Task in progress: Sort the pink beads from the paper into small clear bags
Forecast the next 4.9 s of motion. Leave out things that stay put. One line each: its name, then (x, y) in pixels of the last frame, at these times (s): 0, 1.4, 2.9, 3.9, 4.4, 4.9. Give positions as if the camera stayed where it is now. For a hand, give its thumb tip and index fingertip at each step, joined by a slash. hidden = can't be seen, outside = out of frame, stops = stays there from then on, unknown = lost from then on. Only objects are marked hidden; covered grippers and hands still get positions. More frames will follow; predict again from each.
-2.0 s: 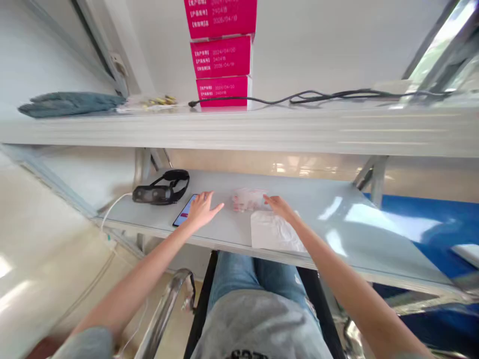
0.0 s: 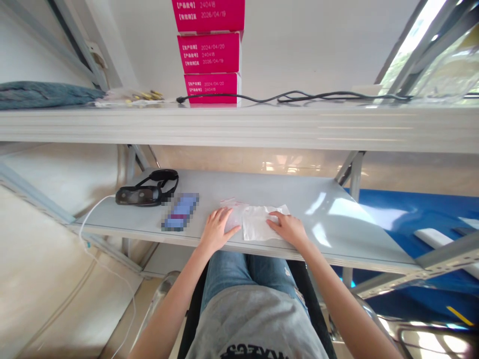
stack of small clear zip bags: (232, 214) (231, 215) (221, 219) stops
small clear zip bag: hidden hidden (252, 205) (264, 211) (264, 215) (261, 210)
left hand: (238, 227)/(234, 210) (236, 226)/(231, 208) (241, 203)/(238, 200) (265, 210)/(265, 214) (264, 217)/(265, 219) (255, 211)/(256, 213)
right hand: (270, 221)/(271, 215) (279, 215)/(277, 216) (267, 210)/(266, 216) (267, 215)/(264, 215) (268, 216)/(265, 221) (272, 210)/(271, 214)

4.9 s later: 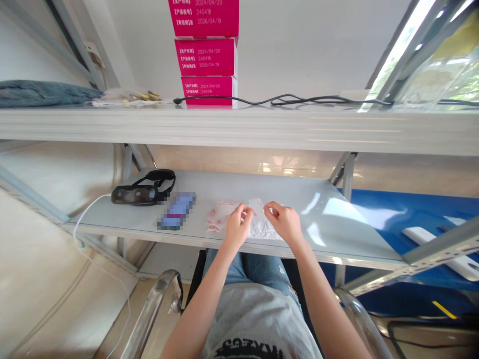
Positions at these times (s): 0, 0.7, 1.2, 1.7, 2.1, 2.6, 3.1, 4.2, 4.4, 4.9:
small clear zip bag: (257, 209) (255, 209) (251, 203) (254, 200) (255, 200) (255, 200) (256, 199) (250, 199) (249, 200) (245, 191)
left hand: (251, 211)/(252, 213) (244, 206)/(242, 203) (244, 201)/(242, 198) (245, 195)/(246, 192) (248, 205)/(251, 203) (252, 204)/(254, 198) (250, 204)/(253, 200) (248, 207)/(249, 202) (248, 206)/(249, 201) (246, 207)/(245, 199)
right hand: (267, 209)/(266, 213) (270, 205)/(268, 211) (265, 204)/(262, 206) (264, 201)/(261, 207) (262, 202)/(262, 209) (263, 202)/(265, 212) (267, 196)/(273, 206) (265, 211)/(266, 214) stops

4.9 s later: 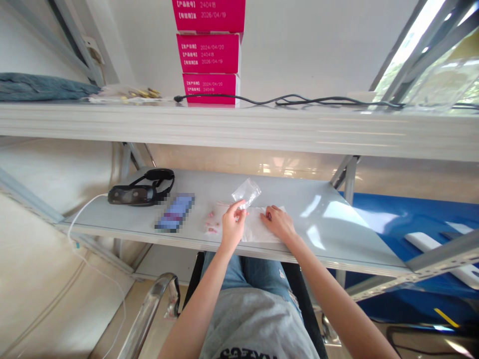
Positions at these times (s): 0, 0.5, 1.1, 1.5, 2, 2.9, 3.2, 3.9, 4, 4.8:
small clear zip bag: hidden hidden hidden hidden hidden (213, 205) (221, 193) (254, 214) (256, 215) (260, 218)
left hand: (246, 209)/(246, 201) (250, 210)/(239, 196) (256, 230)/(259, 222) (253, 231)/(260, 226) (221, 220)/(217, 212) (212, 212)/(212, 211) (214, 200)/(217, 200) (247, 214)/(245, 214) (250, 215)/(244, 206) (258, 221)/(258, 228)
right hand: (264, 214)/(268, 218) (264, 206)/(265, 212) (257, 193)/(257, 196) (259, 195)/(258, 196) (281, 212)/(280, 209) (275, 222)/(272, 221) (272, 213)/(268, 211) (269, 217)/(263, 221) (270, 217)/(264, 220) (265, 219)/(263, 222)

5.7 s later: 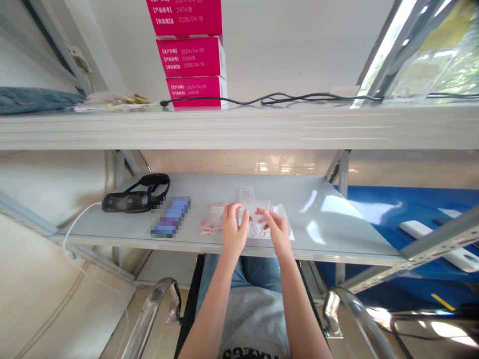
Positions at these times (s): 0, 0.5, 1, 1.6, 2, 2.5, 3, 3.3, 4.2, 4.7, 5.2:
small clear zip bag: (254, 212) (257, 214) (260, 208) (258, 207) (259, 211) (255, 206) (250, 192) (249, 195) (248, 192) (249, 192) (246, 194)
left hand: (248, 212)/(245, 207) (247, 214)/(246, 211) (250, 209)/(248, 200) (251, 211)/(254, 205) (253, 209)/(256, 205) (249, 199)/(252, 197) (261, 202)/(251, 185) (262, 206)/(251, 194) (255, 193)/(248, 181) (255, 188)/(248, 183) (250, 184)/(242, 176)
right hand: (265, 212)/(257, 211) (271, 213)/(262, 211) (270, 209)/(265, 213) (265, 209)/(262, 218) (263, 209)/(262, 219) (267, 203)/(272, 217) (264, 209)/(264, 216) (263, 212)/(262, 213) (263, 211)/(264, 212) (261, 212)/(262, 212) (267, 206)/(266, 210)

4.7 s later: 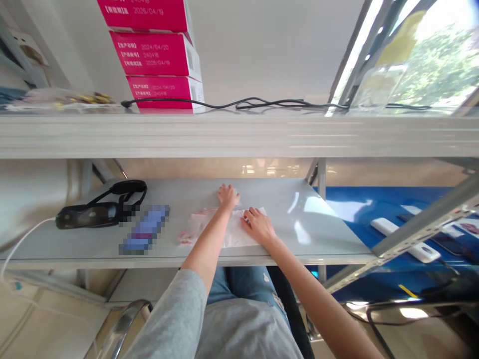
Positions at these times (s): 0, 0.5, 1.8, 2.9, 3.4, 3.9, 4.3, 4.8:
small clear zip bag: hidden hidden (193, 211) (249, 207) (255, 212) (251, 213) (251, 213) (256, 214)
left hand: (239, 193)/(231, 187) (233, 189)/(224, 180) (191, 208)/(192, 211) (234, 204)/(234, 200) (258, 205)/(258, 213) (253, 212)/(251, 222) (251, 212)/(251, 222) (250, 215)/(248, 223)
right hand: (244, 218)/(245, 218) (249, 212)/(249, 216) (256, 219)/(252, 217) (256, 207)/(255, 212) (259, 210)/(259, 214) (253, 218)/(255, 223) (253, 216)/(255, 223) (264, 208)/(261, 204)

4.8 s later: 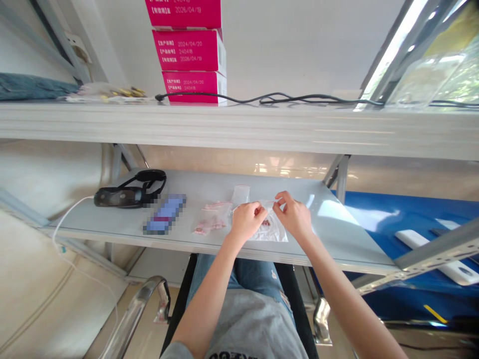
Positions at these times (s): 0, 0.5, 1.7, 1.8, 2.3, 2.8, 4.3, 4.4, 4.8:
small clear zip bag: (269, 210) (260, 201) (260, 201) (261, 201) (260, 211) (259, 207) hidden (241, 194) (241, 194)
left hand: (263, 211)/(261, 219) (249, 209)/(246, 204) (260, 215)/(256, 207) (262, 216)/(259, 206) (264, 214)/(263, 206) (262, 206)/(264, 210) unknown
right hand: (278, 206)/(275, 202) (275, 201)/(271, 201) (272, 200)/(271, 207) (272, 201)/(271, 208) (266, 204)/(268, 215) (263, 208)/(264, 216) (256, 210)/(256, 213) stops

